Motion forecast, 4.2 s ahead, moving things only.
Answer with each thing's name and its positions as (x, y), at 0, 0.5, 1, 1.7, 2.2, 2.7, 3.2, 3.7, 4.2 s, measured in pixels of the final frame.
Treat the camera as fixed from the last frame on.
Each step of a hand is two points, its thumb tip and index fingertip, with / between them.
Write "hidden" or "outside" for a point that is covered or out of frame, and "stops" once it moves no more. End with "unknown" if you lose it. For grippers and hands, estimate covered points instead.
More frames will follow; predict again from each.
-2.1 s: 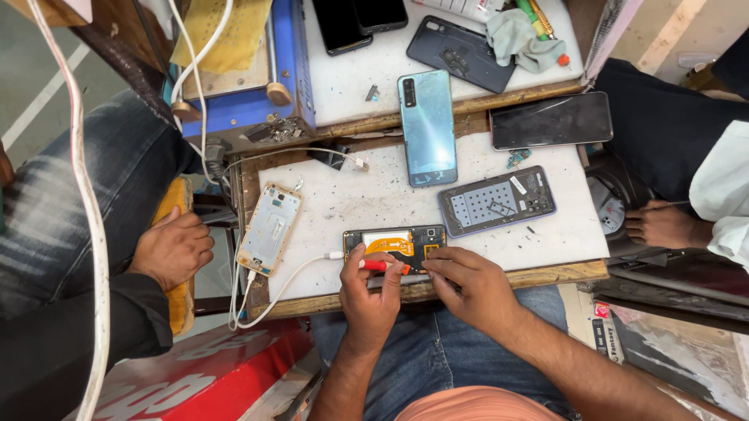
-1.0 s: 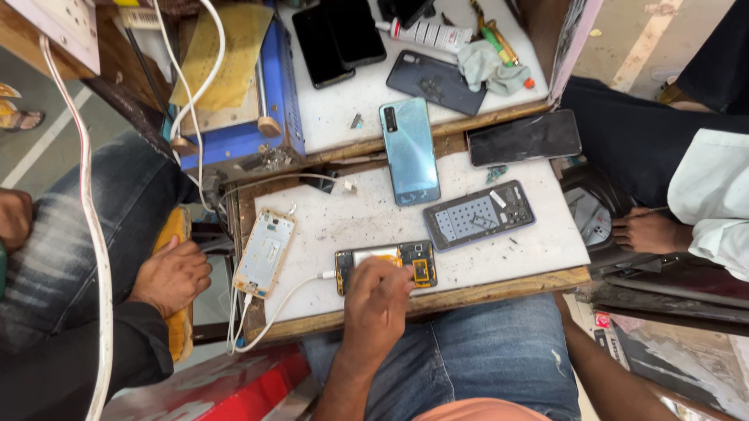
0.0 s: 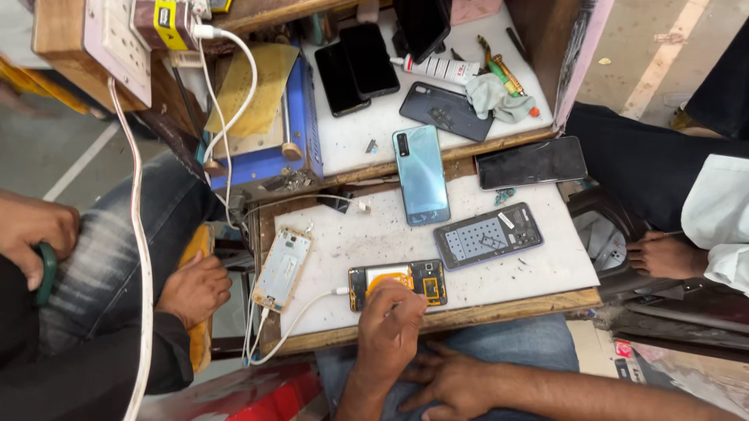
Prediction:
red precision screwdriver: hidden hidden (394, 303) (385, 292) (384, 293) (383, 294) (392, 266) (405, 269) (399, 288)
left hand: (423, 309)/(429, 296) (428, 312)/(432, 296) (396, 306)/(388, 290) (391, 297)/(375, 273) (387, 299)/(370, 273) (388, 299)/(369, 274) (401, 269)/(379, 246) (414, 272)/(389, 247) (407, 291)/(380, 268)
right hand: (420, 399)/(399, 374) (493, 370)/(476, 355) (482, 268)/(480, 257) (481, 265)/(481, 259) (481, 265)/(482, 259) (479, 254)/(481, 247) (486, 280)/(491, 289) (461, 297)/(471, 287) (448, 298)/(451, 288)

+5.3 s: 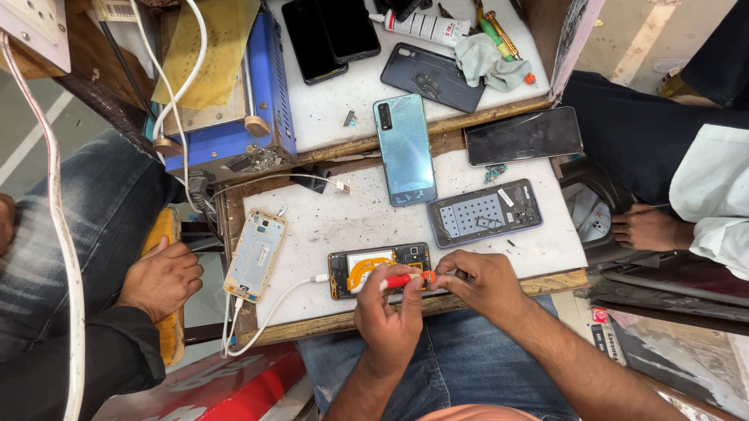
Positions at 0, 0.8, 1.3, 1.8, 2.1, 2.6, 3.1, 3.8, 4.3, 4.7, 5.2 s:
red precision screwdriver: (404, 280) (404, 280) (373, 265) (388, 264) (391, 261) (395, 256) (388, 255) hidden hidden hidden (372, 274)
left hand: (418, 280)/(385, 263) (422, 279)/(387, 264) (385, 261)/(358, 253) (398, 266)/(386, 253) (395, 263)/(413, 245) (397, 261)/(406, 236) (391, 265)/(391, 244) (396, 260)/(399, 241) (399, 263)/(404, 243) (411, 267)/(405, 245) (384, 278)/(347, 252)
right hand: (432, 286)/(441, 272) (431, 285)/(438, 273) (608, 273)/(662, 229) unknown

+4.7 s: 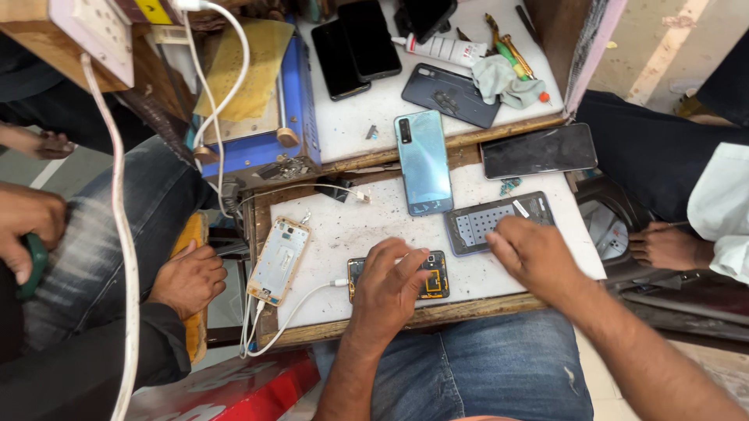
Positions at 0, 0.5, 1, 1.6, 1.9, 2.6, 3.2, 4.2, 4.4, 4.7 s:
red precision screwdriver: hidden (389, 280) (405, 282) (335, 276) (319, 271) (338, 257) (333, 253) (332, 256) (336, 258) (340, 254)
left hand: (426, 275)/(421, 252) (400, 284)/(366, 258) (417, 283)/(390, 262) (353, 263)/(324, 260) (332, 263)/(297, 258) (342, 265)/(334, 242) (337, 256)/(330, 234) (343, 254)/(330, 238) (344, 260)/(334, 241) (342, 258)/(338, 236)
right hand: (486, 239)/(502, 246) (434, 287)/(439, 276) (433, 290)/(438, 280) (445, 280)/(447, 259) (457, 272)/(453, 273) (476, 265)/(468, 266) (493, 234)/(495, 222) (515, 219)/(521, 216) (493, 242)/(506, 248) (459, 285)/(461, 277)

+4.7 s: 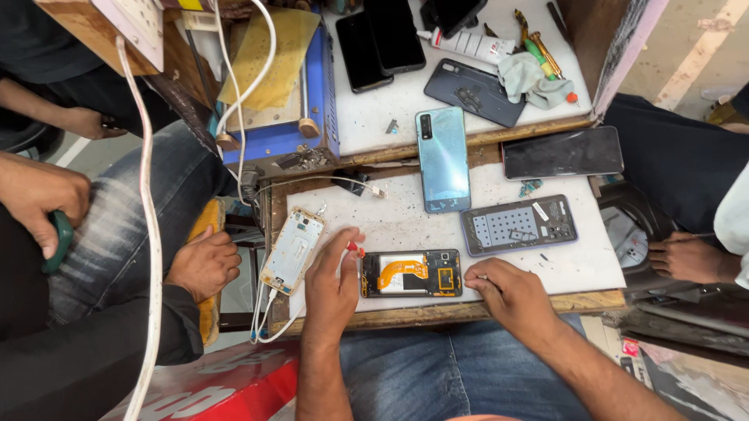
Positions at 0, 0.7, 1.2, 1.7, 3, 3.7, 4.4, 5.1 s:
red precision screwdriver: (352, 247) (405, 283) (427, 281) (429, 285) (433, 252) hidden hidden (450, 240)
left hand: (354, 250)/(351, 229) (415, 283)/(382, 259) (441, 285)/(412, 261) (445, 285)/(418, 267) (445, 254)/(429, 237) (454, 252)/(465, 224) (455, 246)/(463, 226) (457, 245)/(464, 220)
right hand: (470, 284)/(472, 277) (455, 291)/(460, 281) (459, 292)/(461, 281) (458, 291)/(459, 280) (545, 264)/(528, 256) (510, 260)/(506, 244) (504, 246)/(507, 245) (506, 250)/(506, 247)

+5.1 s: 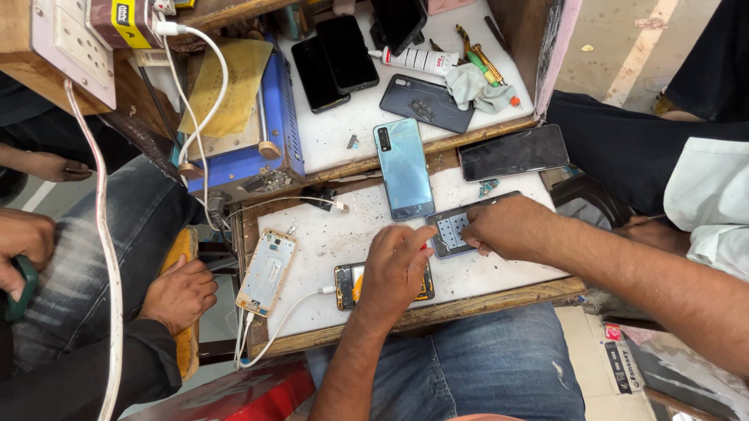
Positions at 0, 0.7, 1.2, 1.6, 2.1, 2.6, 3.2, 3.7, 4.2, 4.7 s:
red precision screwdriver: (424, 247) (420, 238) (418, 233) (457, 186) (381, 255) (383, 277) (411, 303) (395, 284) (406, 288) (417, 286)
left hand: (431, 251)/(435, 225) (432, 256)/(439, 231) (433, 242)/(422, 208) (469, 193)/(452, 160) (391, 259)/(354, 231) (395, 283)/(359, 256) (422, 305)/(397, 293) (409, 285)/(375, 271) (419, 288)/(393, 270) (430, 289)/(414, 268)
right hand: (481, 251)/(481, 248) (521, 235)/(520, 223) (511, 247)/(507, 233) (508, 250)/(499, 235) (469, 286)/(463, 265) (433, 293)/(433, 285) (436, 298)/(435, 287) (470, 278)/(464, 258) (502, 270)/(490, 265) (504, 271)/(490, 269)

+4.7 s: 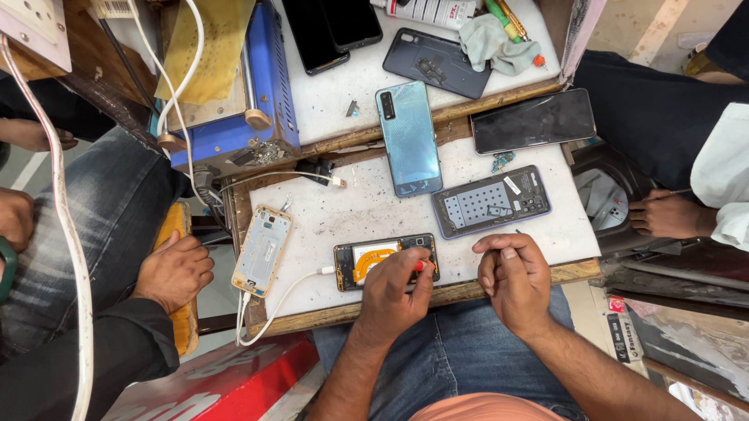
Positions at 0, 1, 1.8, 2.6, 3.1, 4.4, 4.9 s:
red precision screwdriver: (419, 265) hidden hidden hidden (431, 265) (431, 273) (397, 283)
left hand: (433, 268)/(416, 249) (438, 269)/(449, 248) (450, 275)/(459, 255) (443, 283)/(447, 264) (441, 267)/(445, 242) (447, 273)/(417, 262) (414, 279)/(382, 272)
right hand: (511, 249)/(496, 247) (498, 228)/(499, 215) (499, 216)/(499, 218) (506, 218)/(506, 214) (455, 258)/(463, 250) (451, 274)/(456, 255) (479, 256)/(471, 251)

